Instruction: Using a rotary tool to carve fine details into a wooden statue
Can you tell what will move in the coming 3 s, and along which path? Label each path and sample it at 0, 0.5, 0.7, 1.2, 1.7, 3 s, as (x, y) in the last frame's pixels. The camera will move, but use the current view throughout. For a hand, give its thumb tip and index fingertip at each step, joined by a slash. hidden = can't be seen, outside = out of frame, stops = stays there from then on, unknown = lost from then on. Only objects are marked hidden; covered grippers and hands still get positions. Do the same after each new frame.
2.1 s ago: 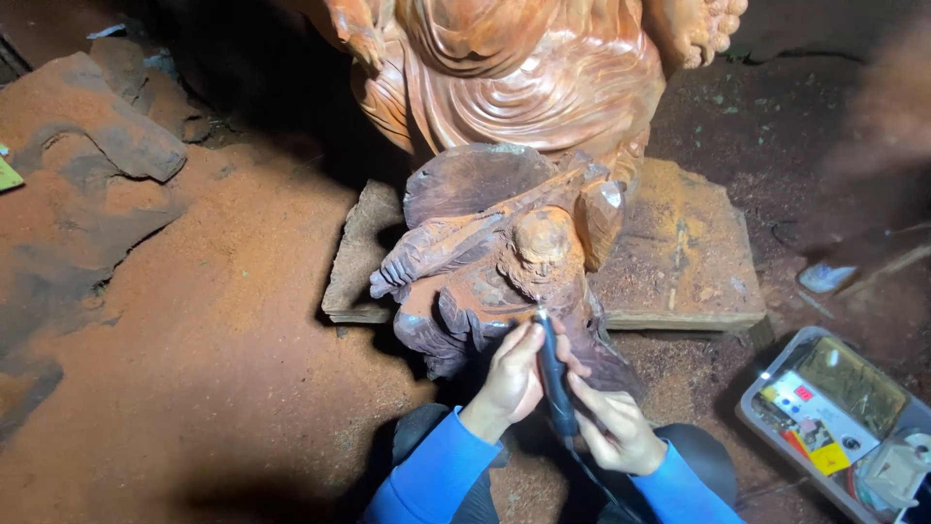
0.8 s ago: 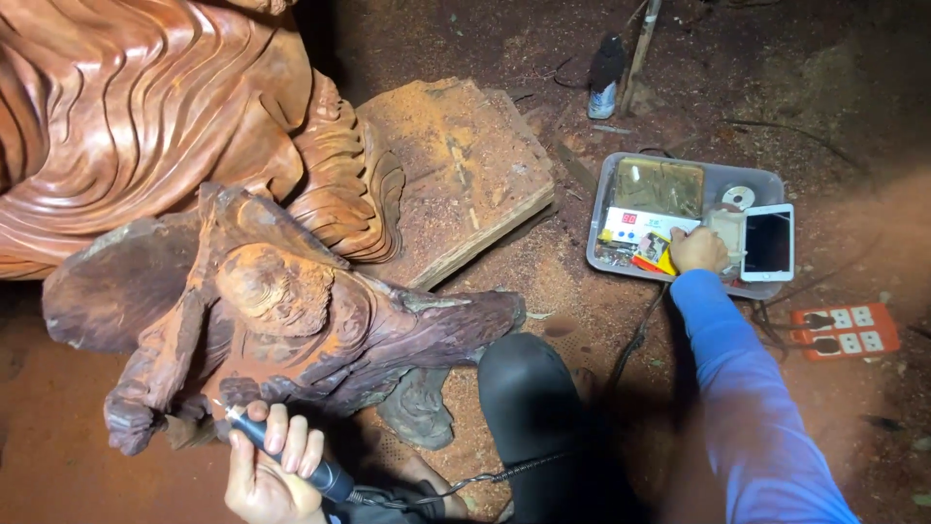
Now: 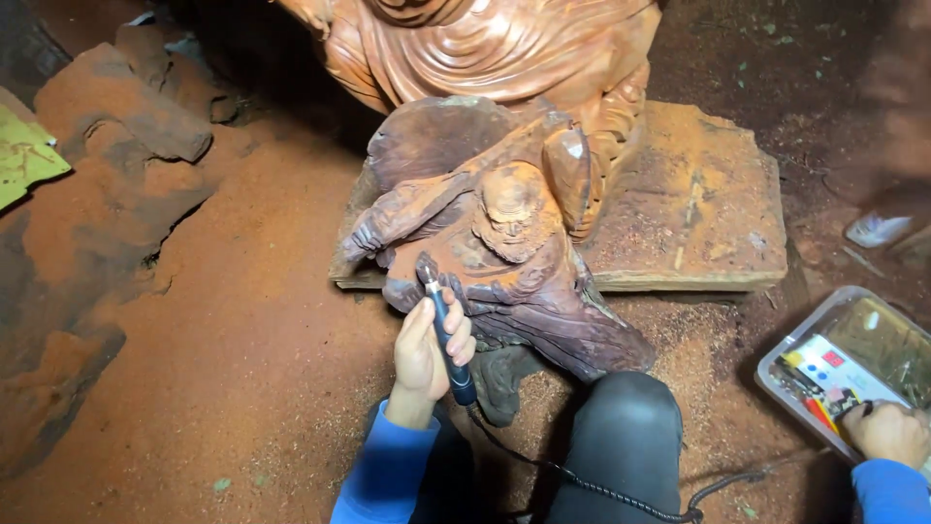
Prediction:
black rotary carving tool: (449, 344) (467, 344) (475, 346) (484, 346) (595, 367) (588, 353)
left hand: (432, 300)/(451, 301) (455, 296)/(475, 300) (464, 297)/(486, 301) (477, 300)/(495, 304) (596, 335)/(605, 338) (581, 306)/(599, 307)
right hand: (862, 403)/(876, 416) (858, 404)/(871, 418) (866, 406)/(873, 412) (847, 372)/(869, 370) (568, 390)/(560, 367) (631, 393)/(611, 375)

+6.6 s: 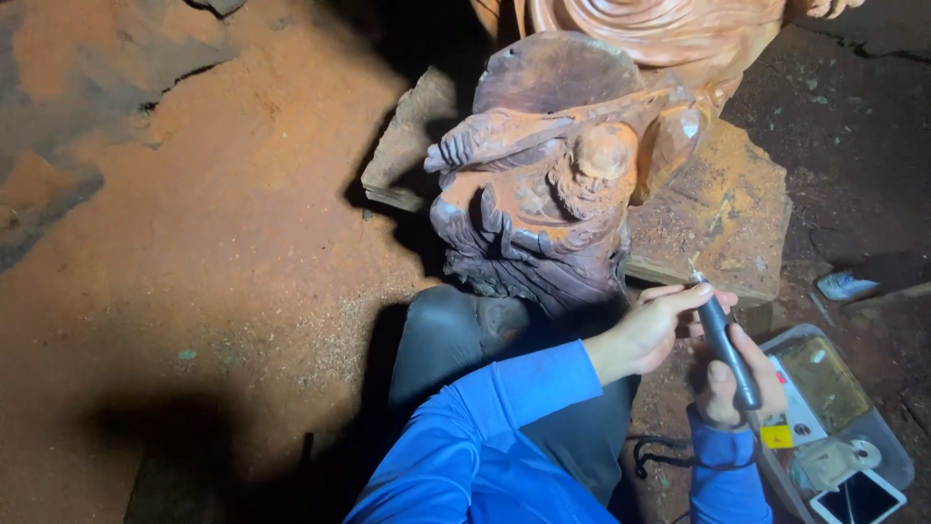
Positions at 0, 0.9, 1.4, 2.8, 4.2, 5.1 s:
black rotary carving tool: (724, 342) (657, 246) (671, 229) (673, 235) (665, 244) (689, 218)
left hand: (708, 288)/(724, 299) (645, 201)/(643, 205) (660, 180)/(657, 189) (647, 191)/(652, 196) (638, 204)/(655, 208) (669, 177)/(686, 183)
right hand: (728, 335)/(712, 334) (646, 248)/(661, 227) (664, 223)/(670, 210) (671, 228)/(675, 213) (662, 241)/(667, 224) (677, 217)/(680, 200)

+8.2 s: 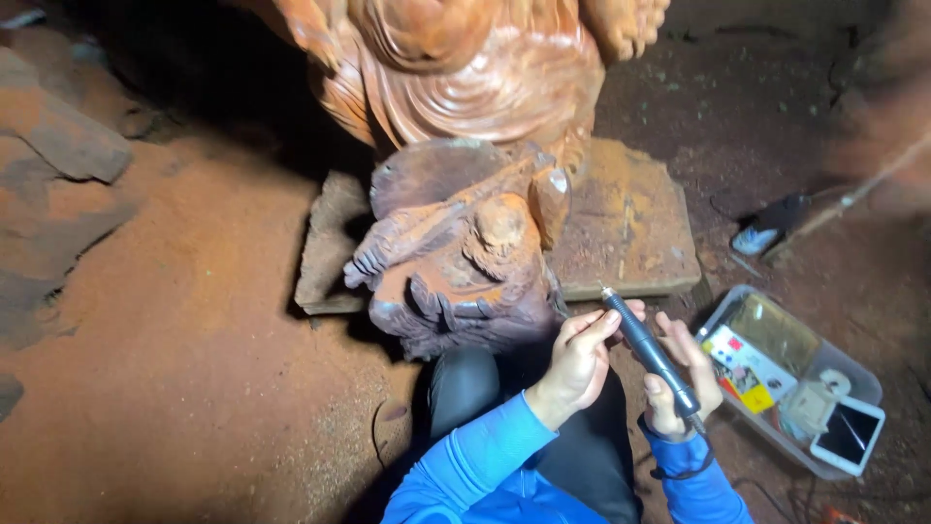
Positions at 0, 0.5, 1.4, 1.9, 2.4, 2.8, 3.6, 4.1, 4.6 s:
black rotary carving tool: (649, 354) (578, 262) (567, 262) (573, 265) (573, 267) (572, 266) (596, 325) (581, 274) (582, 294)
left hand: (616, 313)/(637, 310) (546, 232)/(569, 227) (536, 231)/(564, 229) (541, 233)/(566, 229) (543, 235)/(570, 232) (543, 237)/(568, 234) (563, 281)/(583, 277) (542, 244)/(556, 238) (545, 255)/(564, 249)
right hand: (648, 379)/(673, 328) (570, 274)/(567, 257) (554, 266)/(549, 252) (562, 270)/(555, 256) (563, 275)/(557, 261) (560, 274)/(555, 260) (582, 333)/(588, 312) (577, 277)/(575, 264) (572, 301)/(571, 282)

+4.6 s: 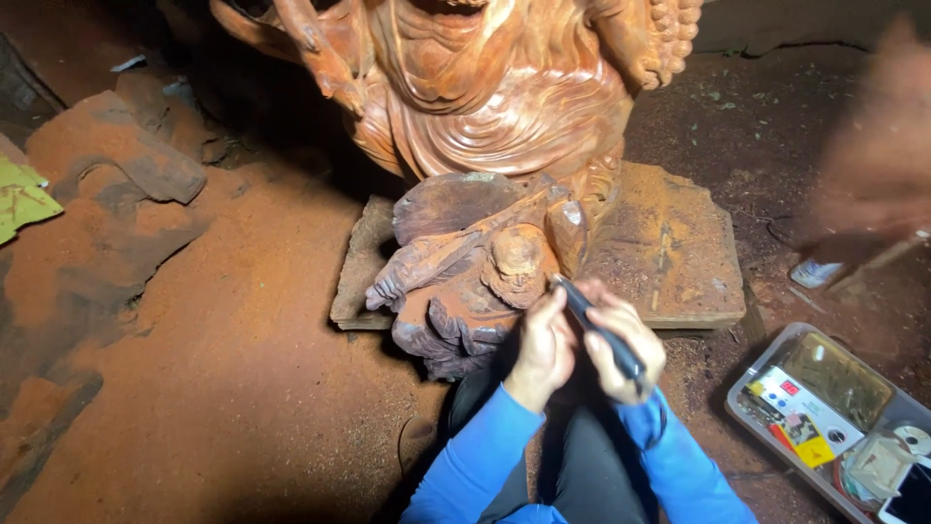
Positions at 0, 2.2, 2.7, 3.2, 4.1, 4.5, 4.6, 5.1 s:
black rotary carving tool: (601, 329) hidden hidden hidden (482, 422) (533, 417) stops
right hand: (588, 336)/(588, 316) (812, 423)/(806, 424) (795, 386)/(795, 362) (787, 361)/(785, 365) (605, 431)/(593, 413) (520, 444)/(524, 439) (519, 447)/(525, 444) (519, 432)/(523, 421)

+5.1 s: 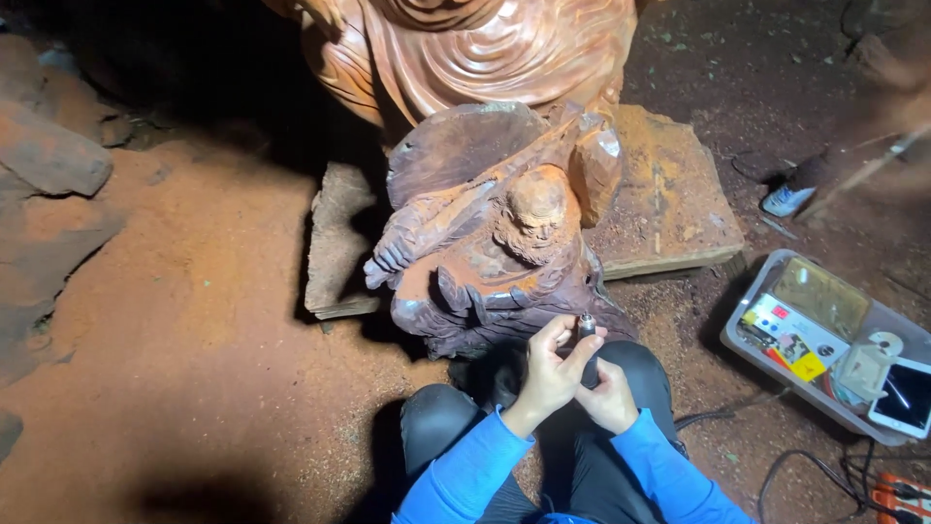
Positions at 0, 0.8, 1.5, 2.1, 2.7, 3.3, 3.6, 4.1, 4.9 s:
black rotary carving tool: (588, 354) (587, 354) (585, 369) (586, 386) (595, 382) (625, 407) (617, 388) (604, 359) (561, 389)
thin metal bit: hidden hidden hidden hidden hidden hidden hidden (723, 285) (604, 313)
left hand: (597, 335)/(592, 331) (603, 337)/(595, 333) (628, 370)/(602, 370) (629, 403)/(588, 415) (613, 349)/(638, 355) (645, 391)/(654, 408) (634, 370)/(648, 386) (619, 338)/(626, 353) (584, 357)/(602, 368)
right hand: (565, 377)/(566, 366) (565, 381)/(563, 365) (551, 392)/(550, 388) (560, 456)/(571, 461) (654, 355)/(639, 344) (781, 310)/(779, 310) (799, 296)/(795, 299) (723, 296)/(719, 288) (607, 325)/(604, 324)

